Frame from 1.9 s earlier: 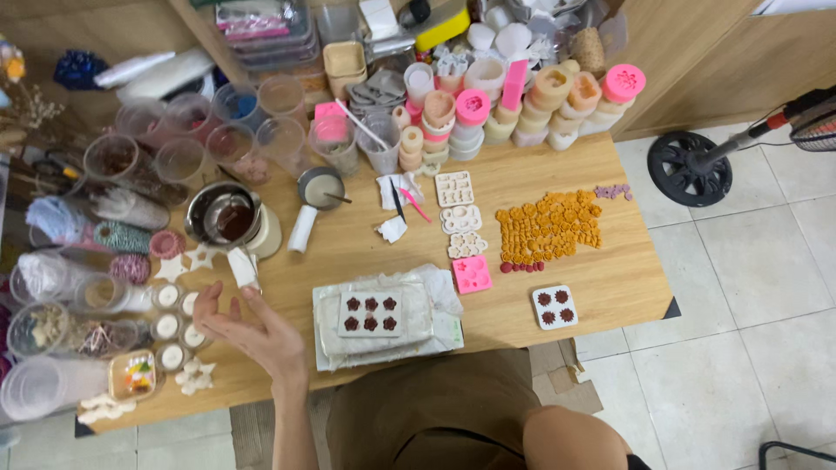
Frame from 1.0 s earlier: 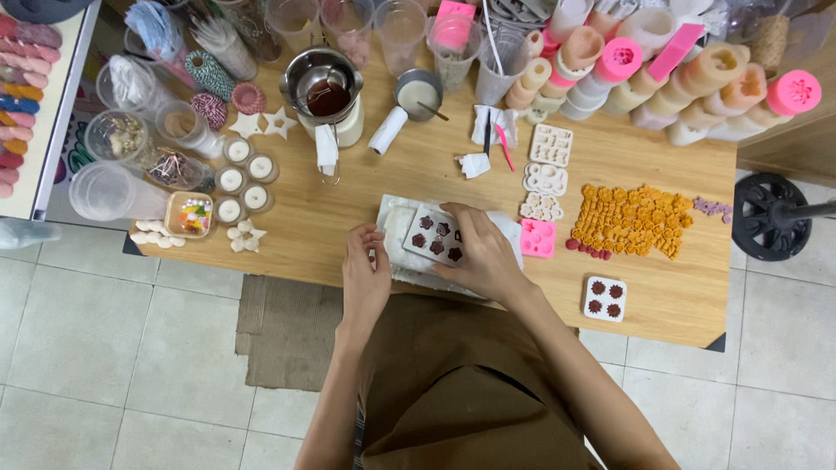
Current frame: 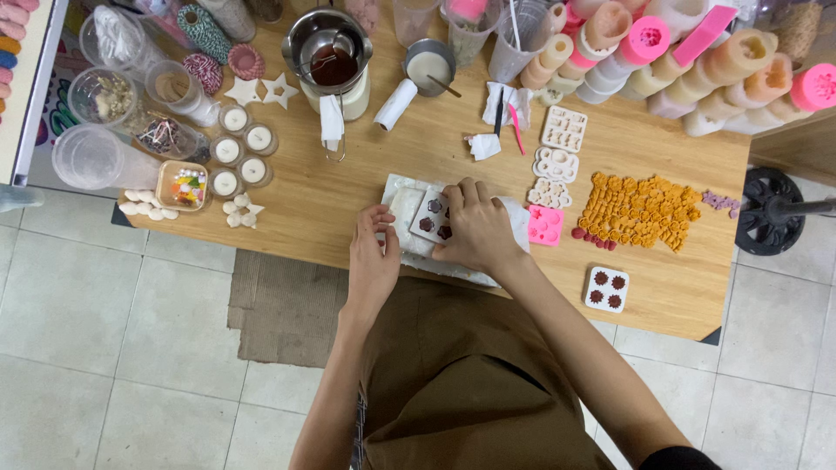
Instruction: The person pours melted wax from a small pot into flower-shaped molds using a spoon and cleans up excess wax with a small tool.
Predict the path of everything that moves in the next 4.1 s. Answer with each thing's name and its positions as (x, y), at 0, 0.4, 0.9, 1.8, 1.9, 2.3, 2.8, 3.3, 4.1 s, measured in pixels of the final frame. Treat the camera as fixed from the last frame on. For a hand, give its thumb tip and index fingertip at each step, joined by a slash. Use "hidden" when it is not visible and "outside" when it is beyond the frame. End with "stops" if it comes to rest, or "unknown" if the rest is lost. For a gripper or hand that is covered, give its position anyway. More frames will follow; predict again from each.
white six-cavity flower mold: (441, 218) (441, 219) (440, 219) (447, 217) (446, 215) (446, 215) (443, 219) (447, 219) (471, 199)
right hand: (441, 247)/(451, 195) (440, 244)/(452, 196) (441, 244)/(453, 197) (446, 243)/(459, 192) (447, 245)/(459, 192) (445, 248)/(457, 191) (446, 249)/(458, 200) (449, 251)/(463, 200) (472, 233)/(494, 185)

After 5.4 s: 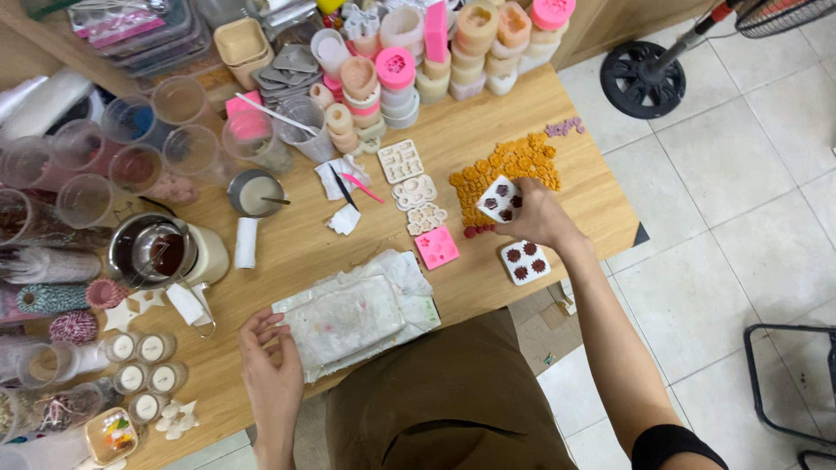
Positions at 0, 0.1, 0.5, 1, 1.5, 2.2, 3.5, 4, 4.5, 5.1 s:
white six-cavity flower mold: (506, 202) (524, 207) (564, 231) (563, 233) (561, 232) (568, 237) (534, 230) stops
small pink scraping tool: (361, 187) (361, 187) (361, 187) (361, 187) (361, 187) (361, 187) (369, 186) (403, 232) (411, 234) (422, 224)
left hand: (285, 333)/(269, 313) (286, 333)/(271, 312) (288, 329)/(270, 308) (286, 332)/(268, 310) (287, 331)/(269, 311) (299, 327)/(283, 310) (321, 274)/(319, 267) (339, 270)/(338, 274) (346, 276)/(352, 288) (349, 282)/(352, 286)
right hand: (496, 229)/(514, 189) (516, 230)/(533, 198) (551, 248)/(575, 218) (550, 251)/(575, 221) (549, 249)/(574, 219) (555, 250)/(583, 220) (385, 193)/(387, 190) (418, 243)/(423, 242) (424, 245)/(430, 244) (436, 229)/(433, 226)

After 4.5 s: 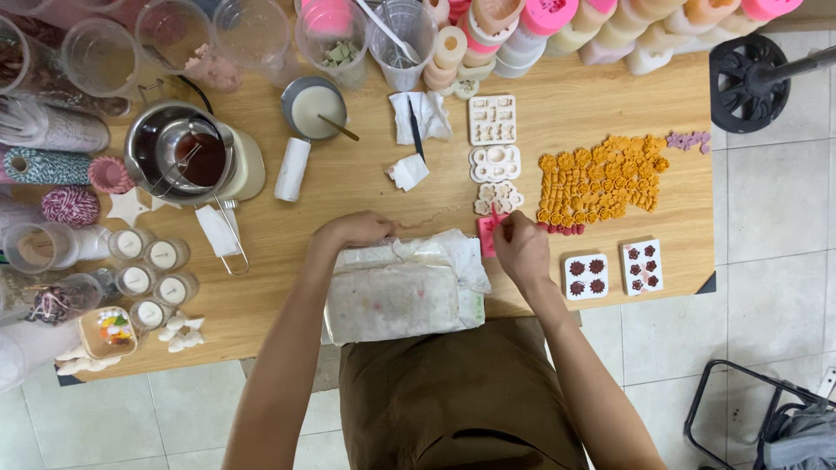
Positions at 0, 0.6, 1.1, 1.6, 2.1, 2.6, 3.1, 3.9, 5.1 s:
small pink scraping tool: (496, 219) (515, 210) (507, 210) (508, 212) (507, 213) (497, 207) (495, 213) (498, 215) (194, 182)
left hand: (393, 226)/(393, 236) (400, 239)/(398, 241) (466, 209)/(473, 212) (470, 209)/(477, 211) (467, 210)/(472, 209) (463, 211)/(472, 210) (468, 211)/(475, 211) (472, 208)/(482, 207) (272, 313)/(257, 298)
right hand: (498, 227)/(504, 227) (517, 214)/(515, 208) (510, 212)/(508, 209) (508, 212)/(506, 210) (510, 215)/(508, 212) (497, 209)/(496, 206) (498, 211)/(495, 210) (501, 212)/(500, 209) (253, 174)/(221, 160)

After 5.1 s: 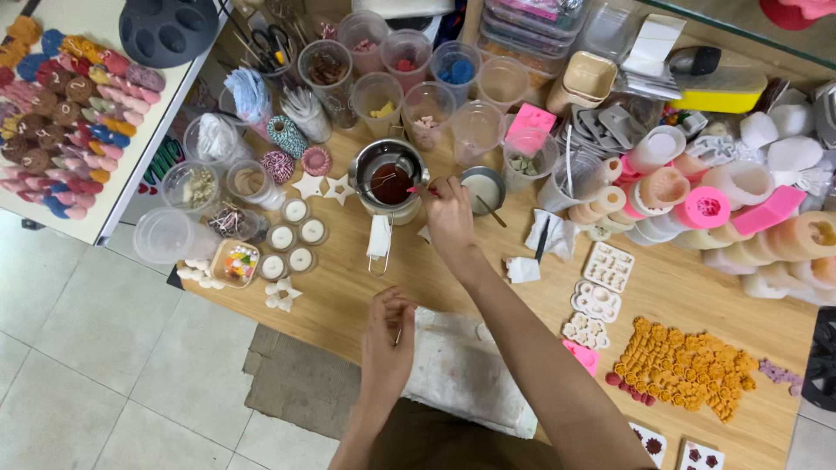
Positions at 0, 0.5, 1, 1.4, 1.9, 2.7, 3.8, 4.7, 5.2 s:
small pink scraping tool: (423, 192) (446, 198) (530, 236) (583, 338) (571, 360) (508, 326) (568, 335) (559, 323) (551, 321)
flat pack covered in white tissue: (464, 371) (464, 371) (464, 371) (464, 371) (484, 370) (418, 345) (426, 352) (412, 347) (412, 347)
left hand: (411, 306)/(402, 290) (422, 305)/(420, 290) (453, 318)/(452, 306) (505, 304)/(502, 296) (451, 289)/(442, 298) (327, 295)/(345, 309) (480, 365)/(463, 334) (485, 381)/(479, 349) (485, 382)/(476, 349)
right hand: (431, 206)/(418, 187) (454, 212)/(440, 191) (530, 238)/(530, 231) (585, 339)/(587, 337) (578, 361)/(578, 366) (507, 331)/(505, 334) (567, 339)/(571, 347) (557, 329)/(558, 335) (552, 323)/(552, 331)

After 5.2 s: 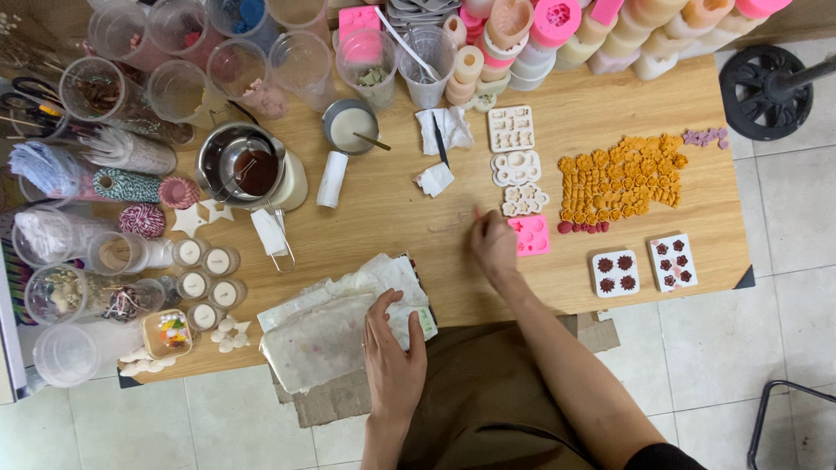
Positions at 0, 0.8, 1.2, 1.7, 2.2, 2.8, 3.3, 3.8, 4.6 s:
small pink scraping tool: (477, 217) (492, 213) (494, 212) (496, 209) (482, 207) (464, 220) (460, 222) (452, 220) (435, 211)
left hand: (414, 316)/(392, 292) (422, 316)/(404, 292) (431, 319)/(413, 293) (430, 321)/(411, 294) (432, 322)/(415, 293) (453, 320)/(440, 291) (453, 320)/(441, 291) (449, 318)/(436, 288) (447, 316)/(436, 290)
right hand: (478, 218)/(483, 225) (492, 217)/(496, 221) (490, 212)/(496, 221) (495, 211)/(501, 216) (483, 210)/(488, 214) (467, 221)/(471, 225) (462, 224)/(466, 228) (455, 224)/(460, 226) (438, 214)/(446, 215)

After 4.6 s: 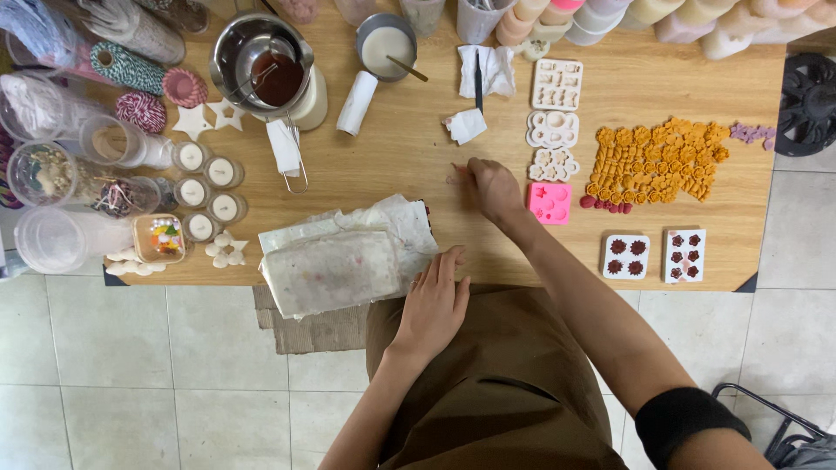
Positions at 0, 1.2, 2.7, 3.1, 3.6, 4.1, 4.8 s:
small pink scraping tool: (464, 170) (459, 174) (469, 170) (464, 179) (469, 174) (468, 183) (473, 187)
right hand: (466, 174)/(473, 176) (471, 181)/(467, 175) (477, 174)/(473, 169) (478, 184)/(472, 177) (485, 183)/(478, 177) (490, 191)/(481, 182) (478, 188)/(484, 194)

